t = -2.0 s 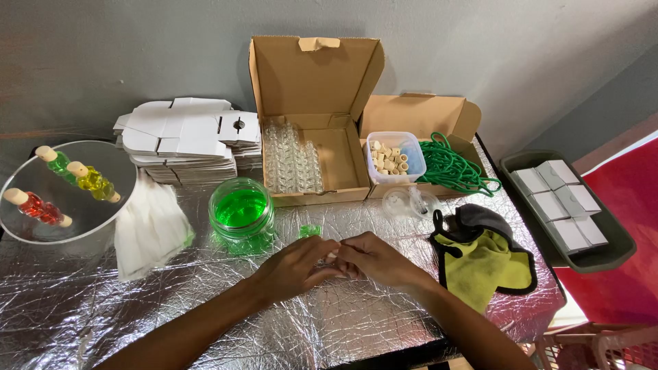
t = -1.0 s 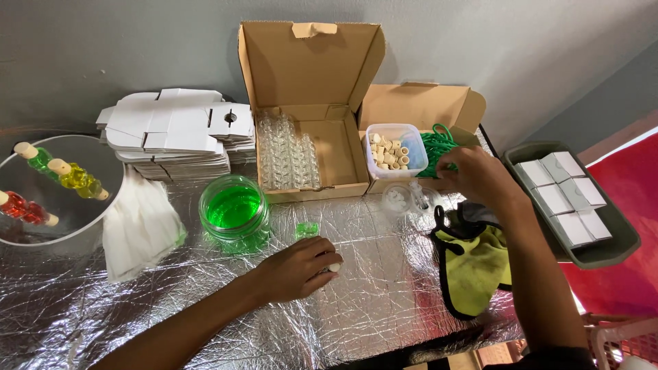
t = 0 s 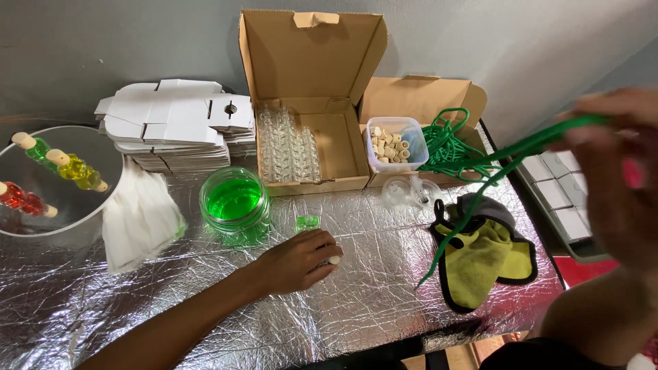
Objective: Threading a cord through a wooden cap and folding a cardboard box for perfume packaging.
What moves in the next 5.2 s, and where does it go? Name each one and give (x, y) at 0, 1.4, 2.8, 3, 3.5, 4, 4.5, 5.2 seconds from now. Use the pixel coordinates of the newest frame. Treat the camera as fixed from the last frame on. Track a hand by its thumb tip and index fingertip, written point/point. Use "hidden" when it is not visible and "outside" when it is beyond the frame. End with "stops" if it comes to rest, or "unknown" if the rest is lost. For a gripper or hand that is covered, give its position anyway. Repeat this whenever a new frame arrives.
small wooden cap: (334, 260) (317, 227) (318, 236) (318, 237) (315, 232) (319, 234) (318, 232) (321, 237)
green cord: (529, 146) (359, 248) (362, 236) (362, 236) (357, 235) (364, 238) (359, 236) (358, 239)
left hand: (335, 268)/(341, 258) (320, 232)/(326, 218) (319, 235)/(324, 231) (320, 236)/(324, 236) (317, 230)/(321, 232) (321, 233)/(324, 236) (322, 238)/(320, 221) (326, 239)/(330, 228)
right hand: (547, 139)/(559, 114) (342, 209)/(334, 204) (331, 233)/(325, 234) (330, 233)/(323, 234) (330, 232)/(326, 222) (331, 232)/(326, 233) (340, 229)/(337, 225) (335, 233)/(334, 231)

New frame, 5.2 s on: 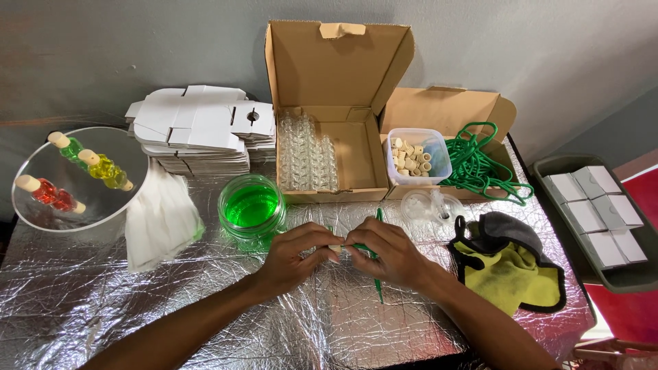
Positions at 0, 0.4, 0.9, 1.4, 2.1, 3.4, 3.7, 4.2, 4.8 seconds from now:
left hand: (339, 252)/(344, 240) (344, 260)/(340, 238) (333, 247)/(339, 237) (334, 249)/(339, 236) (338, 251)/(341, 233) (333, 247)/(342, 237) (332, 246)/(344, 235) (337, 254)/(343, 235) (333, 252)/(336, 223)

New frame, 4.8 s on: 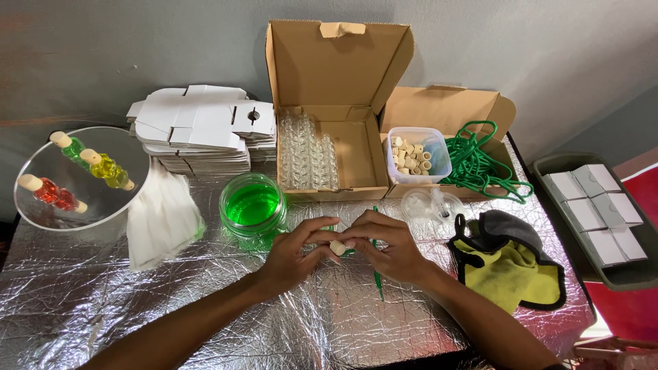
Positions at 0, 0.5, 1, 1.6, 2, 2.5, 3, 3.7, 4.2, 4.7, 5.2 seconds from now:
small wooden cap: (337, 248) (338, 261) (340, 263) (340, 257) (340, 259) (337, 253) (338, 257) (339, 254) (335, 250) (335, 252) (337, 264)
green cord: (373, 247) (375, 249) (373, 251) (374, 253) (373, 258) (370, 252) (365, 258) (351, 246) (347, 238) (349, 254) (354, 258)
left hand: (334, 250)/(337, 222) (337, 259)/(341, 249) (337, 259)/(340, 257) (343, 266)/(342, 246) (342, 266)/(343, 251) (340, 262)/(339, 232) (338, 262)/(337, 253) (339, 261)/(342, 245) (339, 258)/(341, 241) (341, 259)/(340, 245) (343, 268)/(341, 262)
right hand: (346, 238)/(338, 235) (341, 255)/(342, 253) (343, 252)/(345, 256) (349, 247)/(347, 252) (368, 227)/(361, 236) (342, 252)/(339, 247) (369, 230)/(364, 235) (379, 231)/(378, 223) (338, 265)/(347, 264) (348, 261)/(354, 264) (360, 255)/(357, 261)

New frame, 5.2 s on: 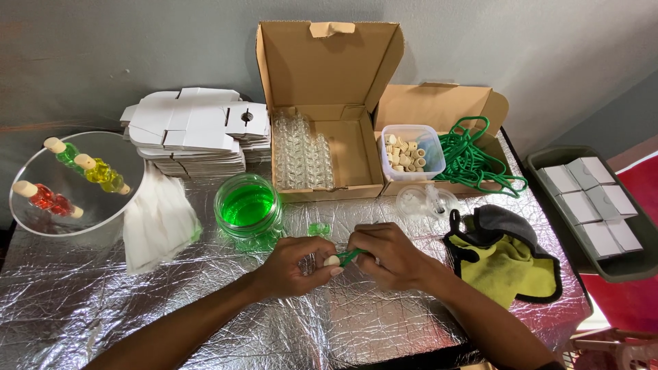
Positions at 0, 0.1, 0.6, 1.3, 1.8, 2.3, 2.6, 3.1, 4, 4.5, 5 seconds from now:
small wooden cap: (331, 262) (330, 263) (321, 258) (315, 259) (321, 273) (315, 287) (311, 296) (302, 298) stops
green cord: (349, 256) (350, 255) (367, 233) (367, 222) (365, 242) (334, 263) (334, 262) (317, 262) (315, 271) (314, 279) (314, 280)
left hand: (338, 266)/(335, 260) (338, 267)/(334, 261) (330, 255)/(322, 262) (312, 240)/(316, 270) (318, 255)/(330, 269) (345, 282)/(343, 247) (343, 274)/(346, 248) (337, 256)/(343, 252) (336, 253)/(344, 248) (336, 255)/(341, 252) (339, 257)/(346, 253)
right hand: (354, 253)/(351, 258) (355, 251)/(356, 257) (397, 206)/(394, 224) (420, 187)/(432, 205) (399, 207)/(399, 225) (344, 274)/(356, 280) (344, 272)/(353, 278) (346, 250)/(352, 255) (347, 246)/(348, 256) (346, 248)/(349, 249) (344, 249)/(351, 255)

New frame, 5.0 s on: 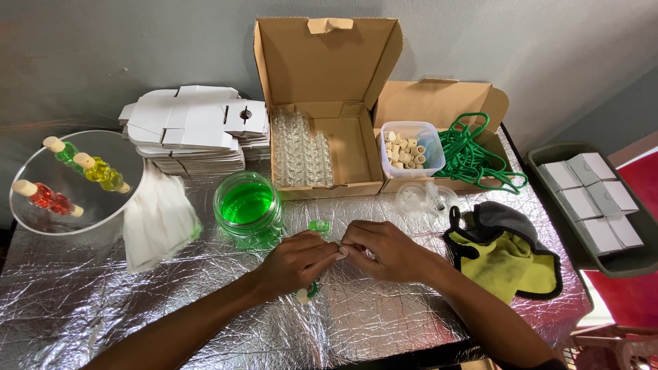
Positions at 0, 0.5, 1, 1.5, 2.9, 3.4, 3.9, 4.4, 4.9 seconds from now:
right hand: (343, 247)/(350, 253) (352, 235)/(355, 240) (415, 160)/(419, 158) (406, 157)/(407, 156) (392, 164)/(390, 166) (408, 163)/(407, 171) (402, 163)/(407, 174) (405, 167)/(406, 172) (411, 161)/(420, 159)

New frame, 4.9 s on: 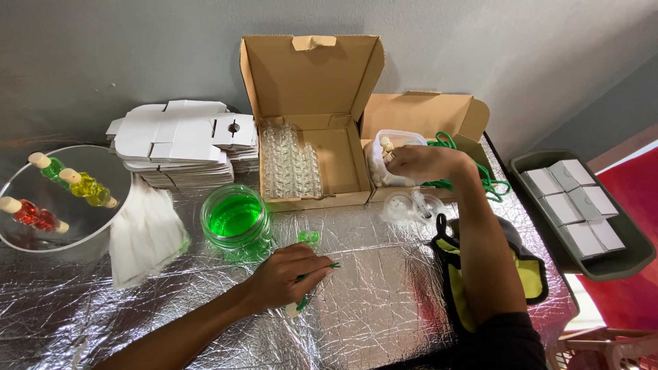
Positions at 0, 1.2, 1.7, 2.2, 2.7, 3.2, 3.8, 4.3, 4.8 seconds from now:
right hand: (399, 169)/(407, 167) (388, 170)/(399, 176) (401, 175)/(406, 176) (374, 170)/(388, 180) (392, 174)/(393, 172) (393, 173)/(393, 170) (387, 172)/(401, 172) (381, 171)/(408, 177) (398, 178)/(397, 185)

